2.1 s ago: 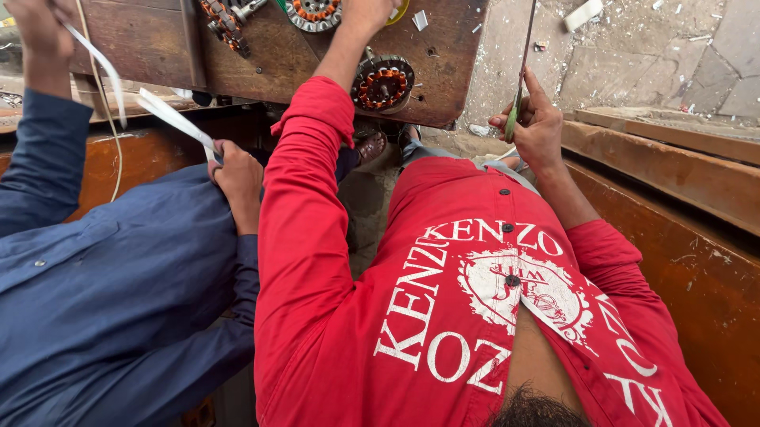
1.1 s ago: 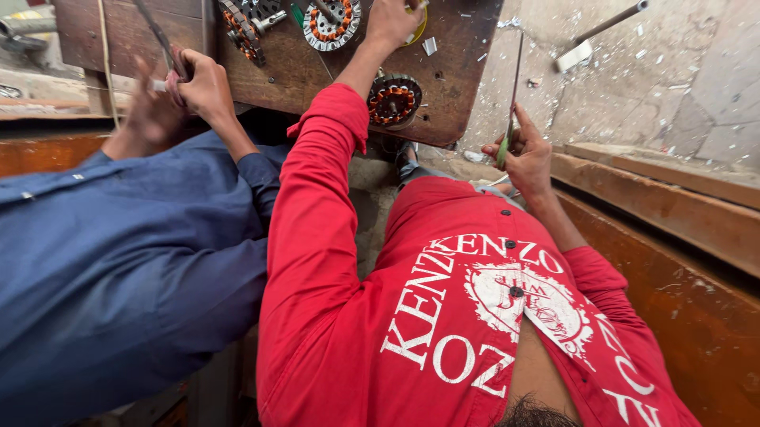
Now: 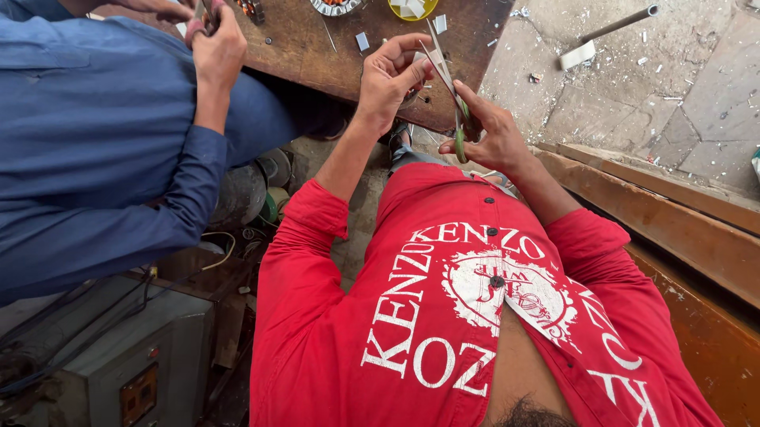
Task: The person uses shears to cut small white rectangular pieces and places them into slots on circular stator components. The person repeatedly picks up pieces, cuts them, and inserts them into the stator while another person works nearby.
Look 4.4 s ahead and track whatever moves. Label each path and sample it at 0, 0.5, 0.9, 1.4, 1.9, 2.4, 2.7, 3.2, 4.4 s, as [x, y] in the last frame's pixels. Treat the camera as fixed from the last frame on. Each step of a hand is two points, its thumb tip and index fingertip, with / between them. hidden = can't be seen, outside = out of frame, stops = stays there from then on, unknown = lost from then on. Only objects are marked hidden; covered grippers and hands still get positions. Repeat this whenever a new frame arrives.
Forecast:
green-handled shears: [449, 85] [451, 86] [454, 89] [451, 87] [432, 73] [460, 78] [481, 75] [472, 75] [504, 93]
small white insulation piece: [422, 58] [429, 63] [417, 47] [393, 41] [409, 46] [426, 36] [434, 17] [462, 16] hidden
left hand: [428, 62]/[429, 43] [436, 66]/[434, 55] [417, 49]/[418, 37] [395, 42]/[395, 27] [411, 49]/[413, 34] [427, 36]/[429, 21] [430, 12]/[435, 2] [450, 15]/[454, 2] unknown
right hand: [441, 155]/[459, 81] [441, 153]/[458, 80] [447, 151]/[461, 90] [441, 118]/[452, 88] [423, 141]/[440, 66] [443, 128]/[465, 67] [458, 126]/[483, 76] [449, 133]/[475, 72] [481, 133]/[510, 90]

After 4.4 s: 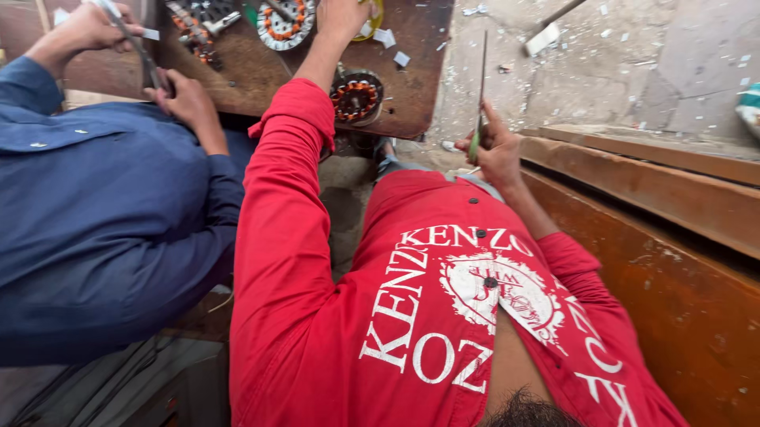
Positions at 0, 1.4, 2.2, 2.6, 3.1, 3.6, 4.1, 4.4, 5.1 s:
green-handled shears: [481, 102] [431, 81] [505, 84] [502, 87] [495, 90] [472, 88] [442, 69] [448, 70] [468, 77]
small white insulation piece: hidden hidden hidden hidden hidden [399, 1] [432, 44] [416, 40] outside
right hand: [463, 143]/[486, 98] [419, 148]/[440, 76] [482, 129]/[509, 81] [480, 135]/[508, 91] [473, 133]/[500, 92] [455, 141]/[475, 86] [428, 139]/[450, 63] [431, 125]/[454, 63] [451, 128]/[472, 75]

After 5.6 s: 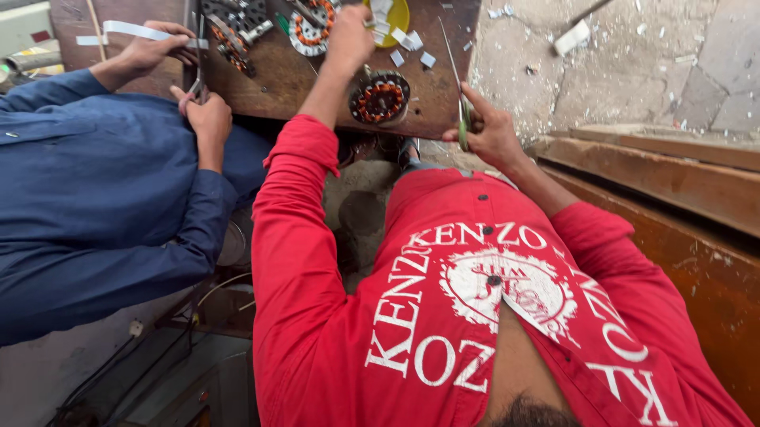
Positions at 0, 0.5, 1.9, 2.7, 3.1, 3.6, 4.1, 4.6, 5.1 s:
green-handled shears: [457, 83] [468, 83] [487, 81] [495, 89] [460, 87] [438, 80] [475, 83] [497, 88] [446, 84]
small white insulation piece: hidden hidden hidden hidden [411, 28] [420, 53] hidden hidden hidden
left hand: [370, 26]/[368, 13] [374, 27]/[362, 11] [420, 44]/[421, 39] [381, 26]/[380, 22] [404, 31]/[408, 16] [412, 51]/[417, 37] [418, 35]/[415, 31] [375, 24]/[366, 19] [405, 40]/[410, 30]
right hand: [446, 138]/[463, 83] [452, 137]/[473, 85] [465, 127]/[493, 75] [472, 137]/[503, 91] [446, 146]/[462, 83] [425, 143]/[442, 66] [459, 130]/[482, 78] [477, 131]/[503, 86] [437, 148]/[449, 84]

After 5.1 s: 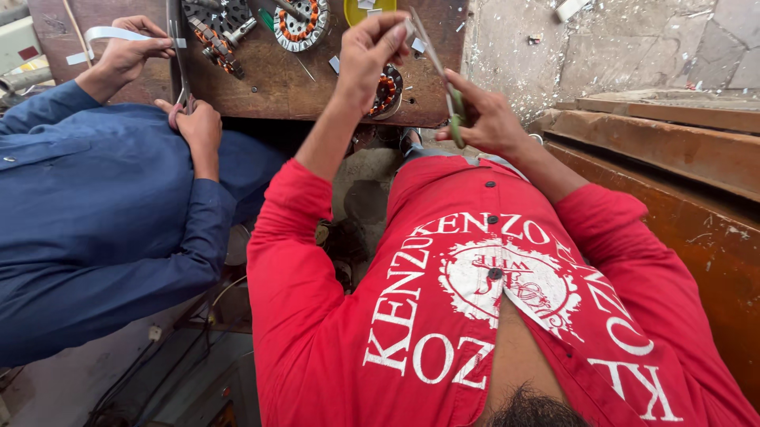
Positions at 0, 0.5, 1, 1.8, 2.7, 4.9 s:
green-handled shears: [443, 76] [423, 77] [431, 68] [434, 54] stops
dark stator with copper coils: [384, 93] [384, 93] [384, 93] [384, 93] [384, 93] [360, 85]
small white insulation piece: [407, 27] [401, 44] [405, 62] [410, 110] [427, 100] hidden
left hand: [400, 33]/[405, 21] [400, 50]/[404, 47] [401, 61]/[405, 57] [403, 114]/[407, 104] [413, 103]/[409, 91] [397, 87]/[387, 76]
right hand: [437, 142]/[447, 75] [428, 142]/[430, 64] [430, 115]/[441, 53] [413, 122]/[412, 112] [436, 107]/[434, 102] unknown

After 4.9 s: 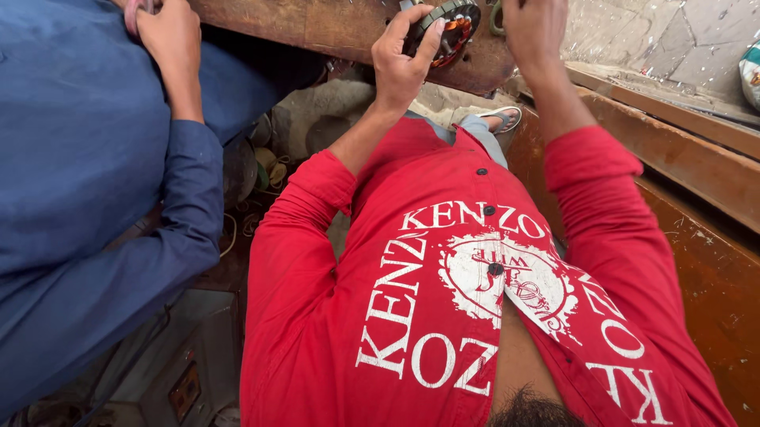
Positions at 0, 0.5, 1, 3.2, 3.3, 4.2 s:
dark stator with copper coils: [445, 32] [439, 35] [428, 41] [443, 39] [443, 41] [434, 42]
left hand: [437, 31]/[427, 14] [432, 24]/[424, 6] [419, 39]/[416, 16] [444, 17]/[436, 5] [445, 17]/[435, 5] [407, 36]/[424, 30]

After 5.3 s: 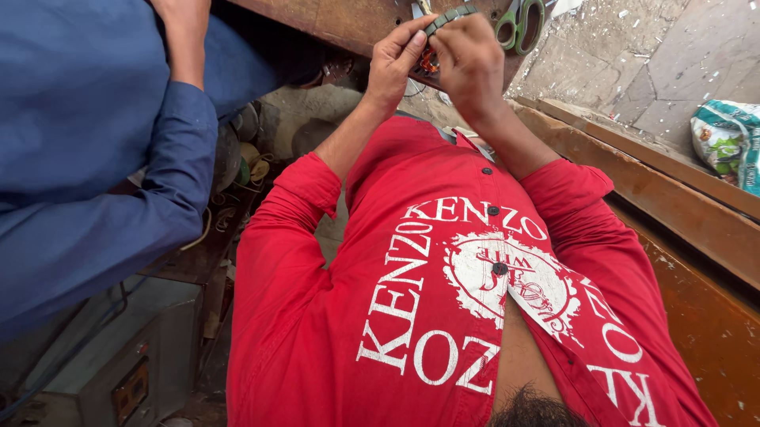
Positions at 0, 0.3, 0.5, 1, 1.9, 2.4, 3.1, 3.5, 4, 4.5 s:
dark stator with copper coils: [436, 43] [440, 41] [428, 43] [435, 41] [451, 30] [451, 30] [441, 35] [448, 59] [450, 57] [454, 65]
small white insulation piece: hidden hidden hidden [445, 35] [426, 59] [434, 47] hidden hidden hidden hidden
left hand: [423, 36]/[436, 18] [423, 38]/[435, 19] [423, 37]/[434, 20] [424, 39]/[426, 18] [418, 54]/[429, 57] [426, 56]/[432, 48] [424, 29]/[437, 14] [433, 31]/[446, 17] outside [454, 24]/[456, 2]
right hand: [437, 40]/[441, 35] [437, 32]/[446, 36] [434, 36]/[439, 36] [448, 39]/[452, 23] [431, 73]/[432, 61] [437, 74]/[440, 60] [438, 29]/[444, 28] [447, 44]/[453, 36] [453, 43]/[476, 9] [459, 43]/[460, 12]

